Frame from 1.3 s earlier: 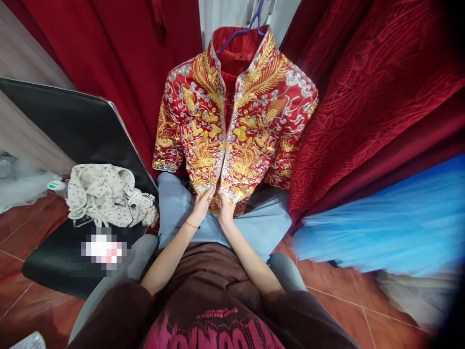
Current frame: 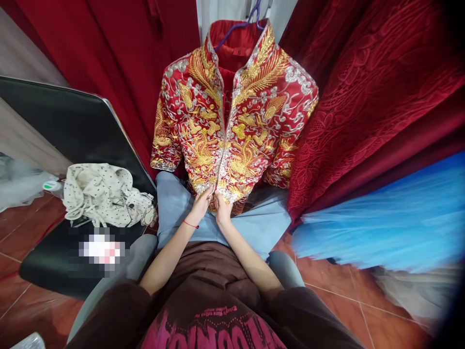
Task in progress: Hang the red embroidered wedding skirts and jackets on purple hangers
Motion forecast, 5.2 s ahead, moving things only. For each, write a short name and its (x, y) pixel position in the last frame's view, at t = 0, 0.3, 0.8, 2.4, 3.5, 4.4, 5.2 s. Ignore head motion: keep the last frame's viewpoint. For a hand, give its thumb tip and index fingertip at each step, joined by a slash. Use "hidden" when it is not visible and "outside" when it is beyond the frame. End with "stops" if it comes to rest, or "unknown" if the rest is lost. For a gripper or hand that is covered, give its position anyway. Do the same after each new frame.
left hand: (213, 187)/(211, 185) (213, 188)/(211, 184) (213, 186)/(211, 187) (208, 187)/(202, 194) (217, 186)/(211, 203) (223, 192)/(219, 204) (220, 189)/(213, 204)

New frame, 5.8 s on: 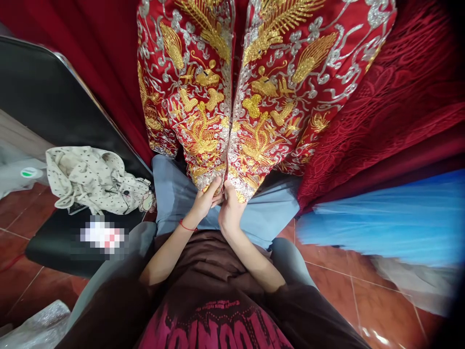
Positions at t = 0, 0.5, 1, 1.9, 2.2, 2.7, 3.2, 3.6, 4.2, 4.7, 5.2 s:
red and gold embroidered jacket: (235, 97) (230, 93) (229, 89) (229, 93) (228, 98) (228, 101) (224, 105) (225, 105) (228, 102) (231, 98) (233, 94)
left hand: (222, 177)/(216, 189) (218, 178)/(218, 171) (215, 179)/(214, 173) unknown
right hand: (227, 182)/(233, 173) (223, 174)/(219, 179) (216, 175)/(218, 187) (216, 146)/(214, 152) (217, 152)/(217, 159) (216, 134)/(214, 146) (233, 4)/(222, 42) (231, 28)/(224, 66) (230, 29)/(225, 72) (305, 7)/outside outside/(319, 24)

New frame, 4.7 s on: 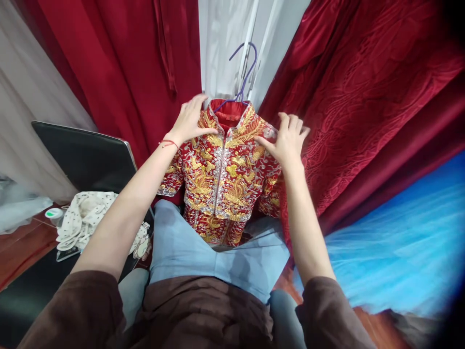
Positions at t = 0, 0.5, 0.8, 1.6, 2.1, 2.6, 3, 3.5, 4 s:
left hand: (217, 132)/(209, 105) (211, 111)/(200, 114) (175, 134)/(169, 141) (171, 168)/(164, 172) (163, 169)/(155, 165) (229, 170)/(216, 142) (219, 177)/(215, 153) (207, 170)/(201, 151) (190, 128)/(183, 123)
right hand: (257, 133)/(272, 120) (265, 128)/(269, 133) (281, 146)/(280, 148) (280, 177)/(282, 178) (295, 179)/(301, 179) (223, 171)/(229, 153) (221, 178)/(230, 157) (236, 176)/(240, 157) (264, 134)/(268, 132)

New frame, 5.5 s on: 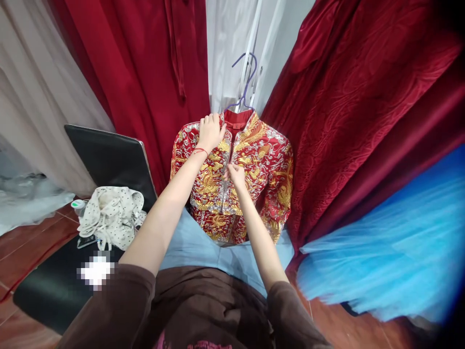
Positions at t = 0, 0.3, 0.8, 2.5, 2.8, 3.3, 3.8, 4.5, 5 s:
red and gold embroidered jacket: (231, 169) (231, 170) (232, 172) (247, 178) (249, 182) (254, 182) (262, 183) (270, 186) (265, 188)
red embroidered skirt: (222, 229) (222, 229) (222, 229) (222, 229) (222, 229) (214, 180) (214, 177) (214, 179) (217, 175)
right hand: (228, 166)/(226, 172) (222, 190)/(221, 195) (221, 210)/(222, 210) (250, 129)/(250, 117) (253, 135)/(253, 122) (262, 131)/(266, 138) (274, 135)/(276, 142) (267, 146)/(268, 148) (293, 132)/(293, 141)

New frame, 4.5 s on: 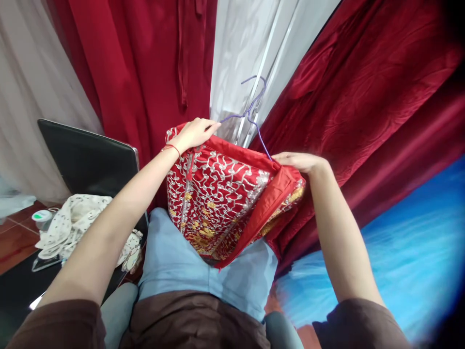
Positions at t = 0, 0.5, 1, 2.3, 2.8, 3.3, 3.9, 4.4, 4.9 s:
red and gold embroidered jacket: (270, 206) (264, 206) (339, 214) hidden (196, 252) (192, 250) (186, 242) (216, 161) (195, 208)
red embroidered skirt: (214, 196) (217, 190) (230, 201) (235, 168) (245, 183) stops
left hand: (220, 124)/(214, 136) (218, 126)/(211, 129) (223, 134)/(225, 135) unknown
right hand: (268, 165)/(269, 167) (294, 154)/(293, 162) (438, 173)/(428, 202) (277, 167)/(281, 162) (232, 229)/(242, 224) (225, 212)/(223, 215) (235, 209)/(233, 208) (235, 157)/(237, 140) (211, 164)/(211, 166)

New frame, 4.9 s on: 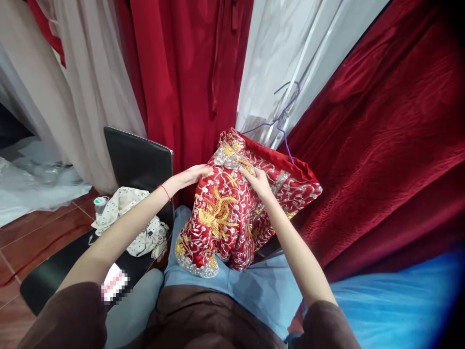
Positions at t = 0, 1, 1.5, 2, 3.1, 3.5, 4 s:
red and gold embroidered jacket: (221, 208) (174, 120) (146, 156) (148, 154) (148, 159) stops
red embroidered skirt: (280, 194) (280, 194) (280, 194) (280, 194) (270, 187) (271, 166) (274, 165)
right hand: (239, 168)/(238, 170) (194, 125)/(193, 120) (165, 174)/(153, 162) (157, 176)/(145, 161) (278, 170)/(279, 154) (238, 163)/(237, 166) (320, 160)/(311, 168)

